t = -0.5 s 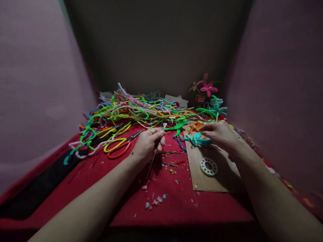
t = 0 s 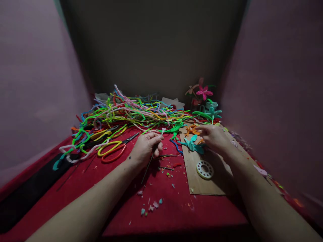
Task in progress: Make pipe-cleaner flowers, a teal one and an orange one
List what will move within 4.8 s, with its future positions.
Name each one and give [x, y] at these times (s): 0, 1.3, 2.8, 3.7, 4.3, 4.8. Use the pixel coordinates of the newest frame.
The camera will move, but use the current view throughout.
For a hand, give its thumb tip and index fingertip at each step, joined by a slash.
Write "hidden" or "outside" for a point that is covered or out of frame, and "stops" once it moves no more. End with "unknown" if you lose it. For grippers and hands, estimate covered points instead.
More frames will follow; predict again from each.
wire flower stem with white stamens: [153, 152] [157, 151] [189, 154] [189, 154] [173, 148] [163, 146]
orange pipe-cleaner petal: [193, 130] [198, 128] [198, 150] [201, 151] [185, 136] [175, 130]
pink hot glue gun: [259, 169] [259, 169] [259, 169] [259, 169] [236, 153] [243, 133]
left hand: [164, 137]/[162, 141] [165, 136]/[163, 138] [197, 155]/[194, 163] [196, 152]/[193, 157] [180, 144]/[177, 145] [171, 138]/[168, 140]
right hand: [204, 135]/[195, 130] [205, 128]/[207, 126] [199, 142]/[200, 144] [208, 147]/[208, 148] [240, 159]/[237, 148] [234, 143]/[226, 142]

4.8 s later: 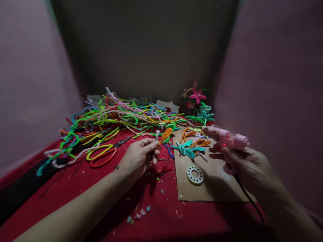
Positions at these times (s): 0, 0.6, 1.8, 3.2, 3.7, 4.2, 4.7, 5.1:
wire flower stem with white stamens: [152, 151] [140, 140] [143, 143] [143, 144] [142, 156] [149, 162] [157, 157] [159, 157]
orange pipe-cleaner petal: [166, 135] [151, 128] [154, 132] [155, 131] [157, 132] [168, 140] [169, 147] [169, 148]
pink hot glue gun: [230, 140] [174, 144] [172, 146] hidden [221, 156] [216, 163] stops
left hand: [161, 143]/[158, 145] [147, 135]/[146, 137] [148, 139]/[149, 142] [150, 139]/[149, 142] [152, 140]/[150, 143] [160, 147]/[160, 154] [163, 152]/[164, 155] [165, 154]/[166, 156]
right hand: [222, 150]/[215, 148] [174, 155]/[170, 153] [173, 155]/[169, 139] unknown

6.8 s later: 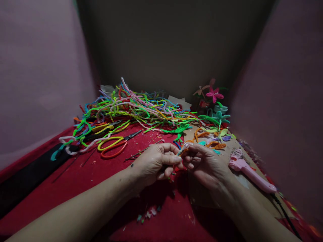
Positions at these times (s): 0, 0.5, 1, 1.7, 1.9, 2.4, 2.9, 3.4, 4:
wire flower stem with white stamens: [176, 157] [176, 157] [171, 151] [170, 150] [170, 150] [173, 151] [170, 150] [170, 151] [172, 156]
orange pipe-cleaner petal: [184, 152] [184, 152] [185, 135] [185, 135] [185, 135] [188, 138] [185, 135] [184, 135] [189, 141]
orange pipe-cleaner petal: [213, 143] [213, 143] [213, 143] [213, 143] [214, 144] [215, 143] [219, 138] [194, 158] [188, 155]
left hand: [181, 161]/[179, 157] [181, 161]/[179, 157] [178, 151]/[175, 148] [178, 150]/[175, 147] [177, 150]/[176, 144] [179, 151]/[176, 149] [177, 151]/[174, 147] [175, 153]/[175, 145] [181, 157]/[179, 152]

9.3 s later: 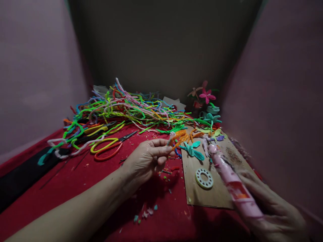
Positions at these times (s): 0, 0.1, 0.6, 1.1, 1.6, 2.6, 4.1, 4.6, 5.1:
wire flower stem with white stamens: [165, 149] [165, 150] [166, 149] [167, 150] [169, 153] [168, 158] [172, 162] stops
orange pipe-cleaner petal: [183, 139] [183, 140] [183, 140] [185, 141] [189, 142] [187, 142] [191, 144] [195, 141] [194, 141]
pink hot glue gun: hidden hidden [241, 167] [245, 173] stops
left hand: [172, 151]/[170, 147] [172, 151]/[170, 147] [174, 151]/[172, 147] [174, 152]/[173, 148] [177, 154]/[174, 153] [178, 157]/[171, 156] [182, 162]/[172, 161] [185, 158]/[186, 166] [184, 156]/[180, 166]

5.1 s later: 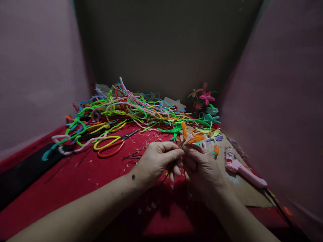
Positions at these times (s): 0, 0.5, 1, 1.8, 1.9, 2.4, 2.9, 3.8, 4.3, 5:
wire flower stem with white stamens: [177, 157] [177, 157] [177, 156] [177, 156] [178, 156] [165, 156] [165, 158] [168, 161] [170, 160] [171, 167]
orange pipe-cleaner petal: [184, 130] [185, 130] [184, 129] [186, 132] [187, 132] [170, 122] [170, 124] [171, 126] [176, 127] [173, 128]
orange pipe-cleaner petal: [197, 138] [198, 138] [196, 137] [197, 139] [196, 140] [181, 128] [180, 129] [182, 131] [186, 135] [185, 132]
orange pipe-cleaner petal: [216, 149] [216, 149] [216, 149] [216, 149] [216, 149] [216, 149] [217, 149] [190, 162] [182, 155] [194, 141]
left hand: [187, 152]/[183, 161] [186, 153]/[183, 162] [186, 152]/[185, 160] [186, 155]/[183, 164] [186, 156]/[182, 165] [173, 141]/[173, 146] [173, 143]/[173, 145] [176, 144]/[177, 149] [181, 146]/[180, 154] [178, 147]/[180, 150]
right hand: [184, 149]/[193, 156] [185, 148]/[190, 155] [184, 148]/[180, 152] [194, 141]/[194, 154] [198, 140]/[195, 153] [228, 127]/[225, 131] [218, 152]/[210, 150] [194, 172]/[189, 160] [181, 162]/[175, 167] [186, 152]/[191, 156]

